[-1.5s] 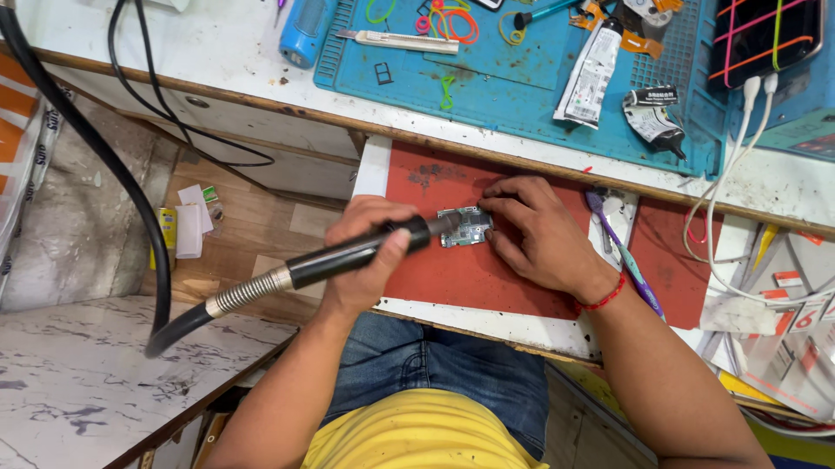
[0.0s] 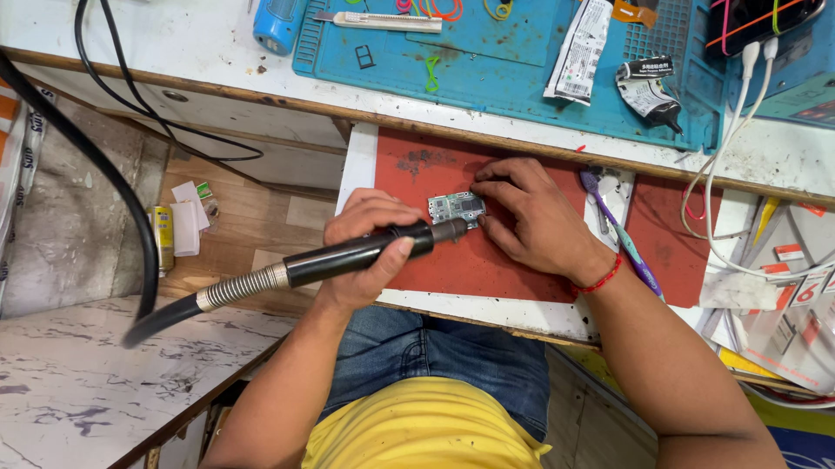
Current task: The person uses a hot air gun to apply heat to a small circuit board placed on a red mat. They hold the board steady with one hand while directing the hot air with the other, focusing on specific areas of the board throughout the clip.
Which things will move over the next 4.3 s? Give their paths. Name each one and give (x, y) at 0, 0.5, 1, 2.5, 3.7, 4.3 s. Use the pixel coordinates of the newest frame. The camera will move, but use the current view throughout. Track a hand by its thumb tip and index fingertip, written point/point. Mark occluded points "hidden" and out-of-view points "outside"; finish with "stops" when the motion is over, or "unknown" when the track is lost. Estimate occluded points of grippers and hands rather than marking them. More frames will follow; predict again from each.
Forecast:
black hot air gun: (335, 259) (329, 256) (329, 254) (321, 245) (328, 248) (334, 254)

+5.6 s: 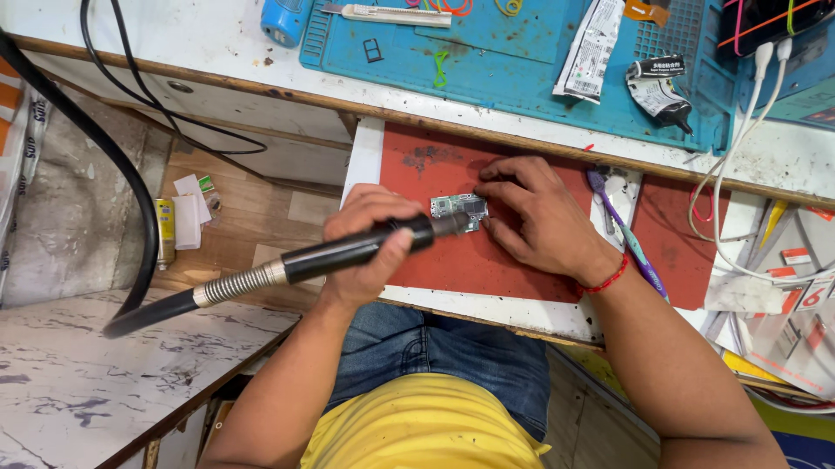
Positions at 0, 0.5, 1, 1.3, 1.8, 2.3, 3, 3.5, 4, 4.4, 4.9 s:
black hot air gun: (333, 254) (331, 252) (328, 250) (330, 253) (337, 261) (327, 251) (323, 246) (316, 248) (327, 249) (335, 258) (335, 259)
left hand: (409, 233)/(410, 209) (413, 230)/(412, 209) (408, 222)/(406, 202) (406, 227)/(406, 209) (415, 241)/(414, 219) (404, 220)/(403, 203) (399, 221)/(398, 204) (390, 212)/(390, 197) (404, 226)/(403, 205) (408, 231)/(406, 213) (408, 231)/(405, 210)

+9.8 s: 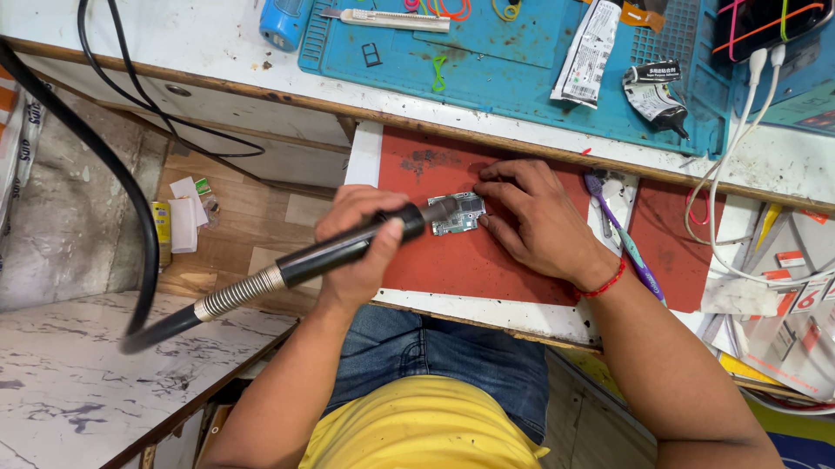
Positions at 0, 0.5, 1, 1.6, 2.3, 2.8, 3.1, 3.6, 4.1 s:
black hot air gun: (327, 254) (317, 250) (310, 250) (322, 255) (322, 259) (338, 257) (334, 262) (327, 255) (322, 250)
small green circuit board: (457, 214) (457, 211) (466, 205) (469, 202) (461, 200) (457, 208) stops
left hand: (404, 230)/(404, 209) (391, 220)/(390, 203) (385, 219)/(386, 204) (394, 225)/(393, 209) (397, 230)/(396, 207) (411, 234)/(407, 208) (407, 234)/(403, 209) (404, 226)/(400, 206) (402, 226)/(398, 204)

